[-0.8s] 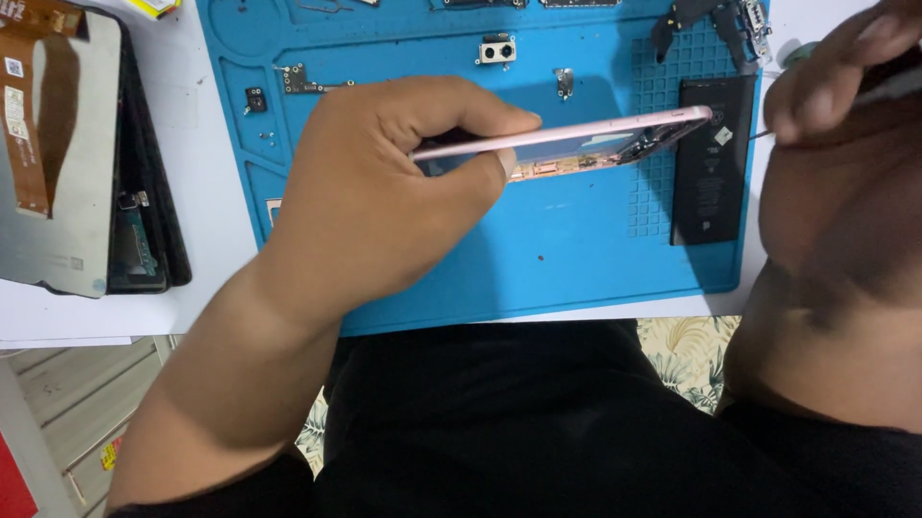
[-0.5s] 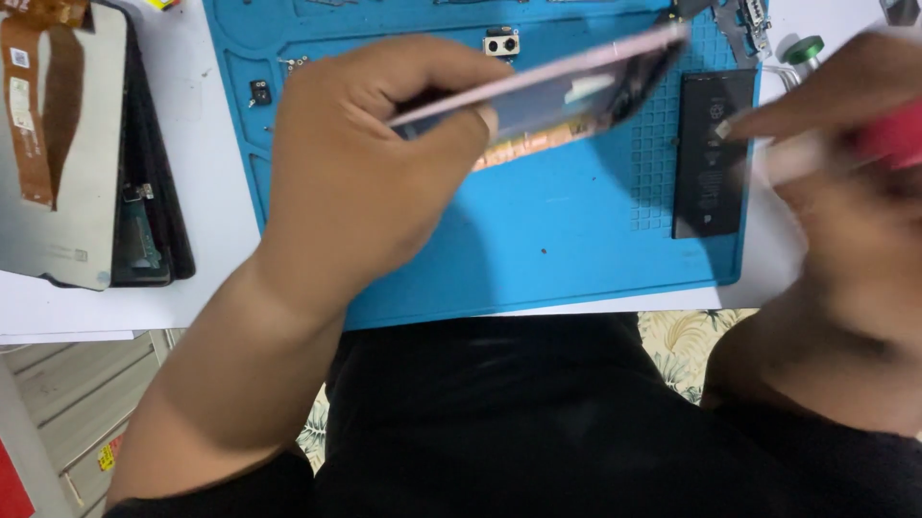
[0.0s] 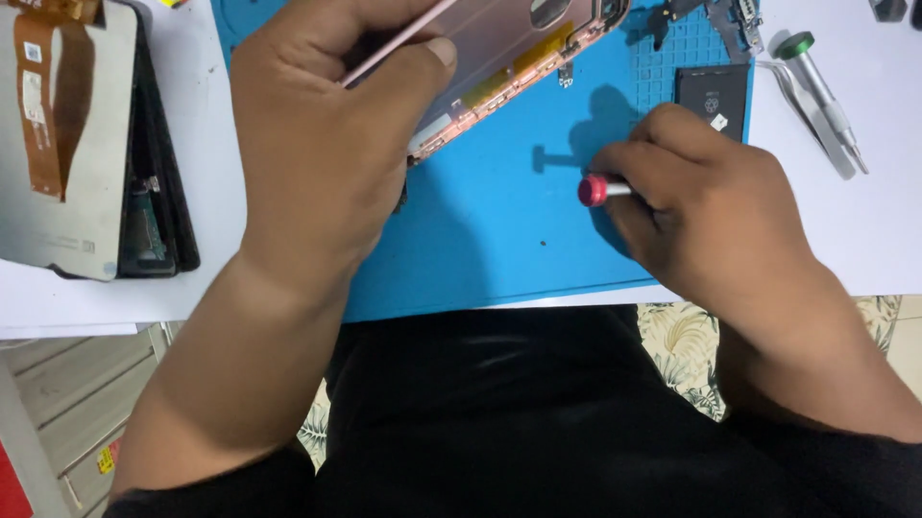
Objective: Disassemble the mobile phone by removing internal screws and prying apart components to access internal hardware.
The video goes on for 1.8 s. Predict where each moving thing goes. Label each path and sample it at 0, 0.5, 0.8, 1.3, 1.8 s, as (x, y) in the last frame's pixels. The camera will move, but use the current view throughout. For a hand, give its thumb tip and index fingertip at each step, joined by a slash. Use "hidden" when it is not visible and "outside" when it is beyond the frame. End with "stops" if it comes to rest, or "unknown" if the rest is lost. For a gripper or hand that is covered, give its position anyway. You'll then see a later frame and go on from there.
pink phone housing: (483, 50) (569, 113) (581, 137) (578, 134) (584, 138)
red-capped screwdriver: (617, 189) (694, 333) (806, 191) (709, 152) (789, 130)
left hand: (426, 40)/outside (509, 110)/(547, 91) (511, 140)/(563, 135) (519, 133)/(567, 130) (517, 143)/(566, 140)
right hand: (611, 188)/(602, 167) (695, 334)/(686, 335) (807, 197)/(781, 176) (679, 167)/(797, 87) (797, 134)/(788, 105)

